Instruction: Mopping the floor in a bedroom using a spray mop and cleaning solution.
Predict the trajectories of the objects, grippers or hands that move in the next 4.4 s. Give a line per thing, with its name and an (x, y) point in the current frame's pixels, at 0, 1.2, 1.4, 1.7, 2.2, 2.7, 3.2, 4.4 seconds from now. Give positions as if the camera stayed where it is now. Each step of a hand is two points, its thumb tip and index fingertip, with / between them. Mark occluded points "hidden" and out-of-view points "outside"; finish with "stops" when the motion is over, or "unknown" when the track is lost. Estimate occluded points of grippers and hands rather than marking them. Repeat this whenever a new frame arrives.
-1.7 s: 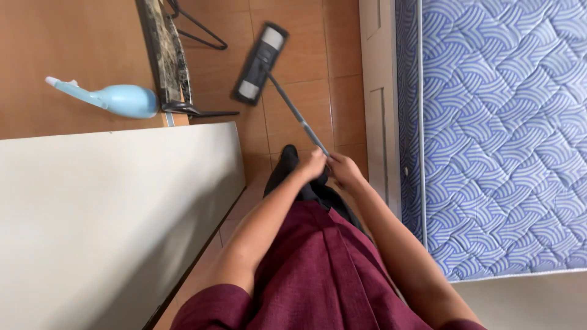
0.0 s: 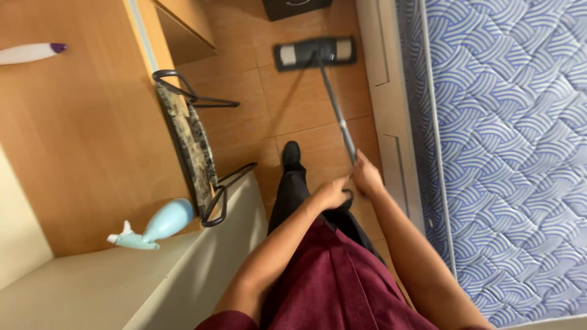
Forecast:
flat mop with grey handle: (328, 87) (238, 31) (237, 33) (229, 14) (217, 29) outside (192, 4) (276, 104)
left hand: (356, 195)/(357, 171) (284, 110)/(290, 108) (277, 108)/(284, 112) (263, 92)/(271, 91) (270, 91)/(275, 87) (239, 55)/(253, 61) (241, 65)/(259, 69) (325, 144)/(322, 137)
right hand: (358, 171)/(364, 168) (283, 77)/(285, 86) (278, 108)/(277, 121) (253, 75)/(252, 72) (256, 82)/(259, 81) (231, 46)/(228, 47) (235, 56)/(235, 64) (337, 147)/(344, 146)

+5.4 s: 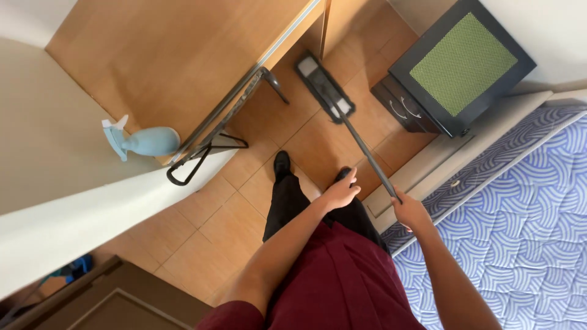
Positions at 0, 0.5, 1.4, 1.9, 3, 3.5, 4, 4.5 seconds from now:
flat mop with grey handle: (349, 125) (319, 95) (302, 114) (309, 107) (272, 227) (258, 221) (265, 240) (269, 252)
light blue spray bottle: (145, 141) (145, 141) (145, 141) (145, 141) (145, 141) (137, 138) (210, 242) (235, 254)
left hand: (356, 185)/(349, 165) (344, 167)/(338, 149) (297, 194)/(300, 175) (291, 208)/(298, 193) (147, 192)/(95, 189) (120, 134)/(91, 122) (199, 231)/(196, 219) (225, 242)/(222, 231)
right hand: (387, 193)/(391, 179) (350, 148)/(351, 142) (325, 186)/(330, 174) (323, 177)/(328, 165) (286, 308)/(297, 291) (253, 301)/(270, 285) (271, 320)/(285, 303) (278, 329)/(292, 310)

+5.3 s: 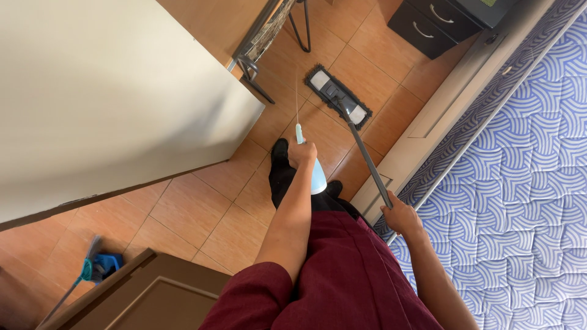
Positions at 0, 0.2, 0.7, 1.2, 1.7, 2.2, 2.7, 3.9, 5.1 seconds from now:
flat mop with grey handle: (354, 131) (354, 133) (320, 118) (275, 81) (321, 102) (314, 59) (356, 119) (322, 43) (329, 66)
light blue spray bottle: (312, 168) (309, 170) (283, 163) (246, 94) outside stops
left hand: (307, 143)/(303, 139) (304, 145)/(297, 143) (275, 137)/(269, 130) (237, 66)/(226, 61) outside outside/(204, 2) (379, 173)/(395, 152) (335, 86)/(336, 74) (344, 152)/(351, 128)
right hand: (383, 207)/(391, 190) (384, 209)/(391, 192) (357, 184)/(359, 166) (306, 117)/(310, 110) (360, 176)/(365, 173) (340, 110)/(343, 105) (409, 188)/(410, 180) (343, 88)/(345, 99) (370, 147)/(365, 152)

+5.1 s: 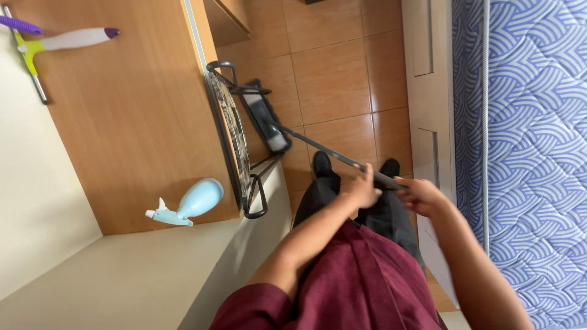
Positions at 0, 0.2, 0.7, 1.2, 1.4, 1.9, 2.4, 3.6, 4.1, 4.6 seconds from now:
flat mop with grey handle: (303, 138) (331, 147) (363, 107) (396, 106) (411, 111) (395, 92) (435, 101) outside (455, 8) outside
light blue spray bottle: (193, 203) (193, 203) (193, 203) (193, 203) (193, 203) (185, 199) (374, 124) (413, 88) (438, 73) (458, 62)
left hand: (378, 193)/(365, 163) (421, 208)/(396, 175) (404, 192)/(408, 176) (227, 196)/(207, 214) (217, 200)/(187, 230) (169, 197)/(148, 200) (386, 101)/(382, 78) (430, 63)/(423, 43) (464, 51)/(465, 31) (491, 43)/(489, 19)
right hand: (397, 178)/(396, 185) (434, 195)/(435, 205) (419, 203)/(416, 206) (450, 165)/(449, 165) (450, 156)/(452, 155) (415, 159)/(414, 162) (474, 173)/(468, 176) (467, 32)/(456, 38) (480, 120)/(469, 126) (467, 17)/(466, 14)

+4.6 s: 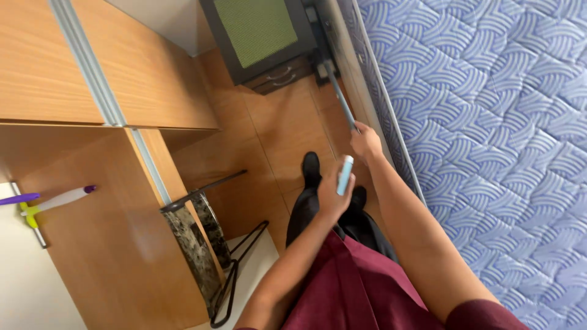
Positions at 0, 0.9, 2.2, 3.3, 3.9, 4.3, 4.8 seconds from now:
flat mop with grey handle: (333, 81) (343, 102) outside outside outside outside outside
light blue spray bottle: (342, 183) (342, 187) outside outside outside outside outside
left hand: (353, 177)/(347, 160) (353, 184)/(349, 167) outside outside outside outside outside
right hand: (355, 133)/(356, 127) (362, 142)/(364, 136) outside outside outside outside outside

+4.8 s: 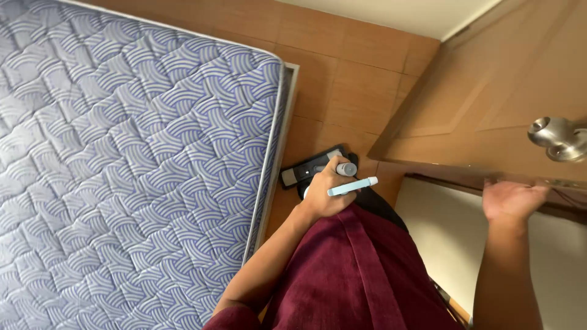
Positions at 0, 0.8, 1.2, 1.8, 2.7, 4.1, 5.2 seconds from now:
flat mop with grey handle: (323, 167) (420, 104) (404, 119) (396, 111) (441, 41) (356, 15) (444, 25)
light blue spray bottle: (338, 190) (423, 143) (399, 124) (362, 108) (359, 126) (344, 114) (371, 56)
brown panelled door: (491, 105) (534, 108) stops
left hand: (353, 193)/(359, 188) (445, 151)/(446, 144) (412, 123)/(419, 104) (376, 85)/(373, 84) (370, 114)/(368, 106) (352, 109)/(352, 96) (383, 51)/(381, 40)
right hand: (543, 171)/(522, 150) (458, 130)/(431, 141) (443, 160)/(431, 157) (414, 192)/(412, 183) (442, 118)/(445, 114) (378, 90)/(382, 79) (538, 43)/(547, 53)

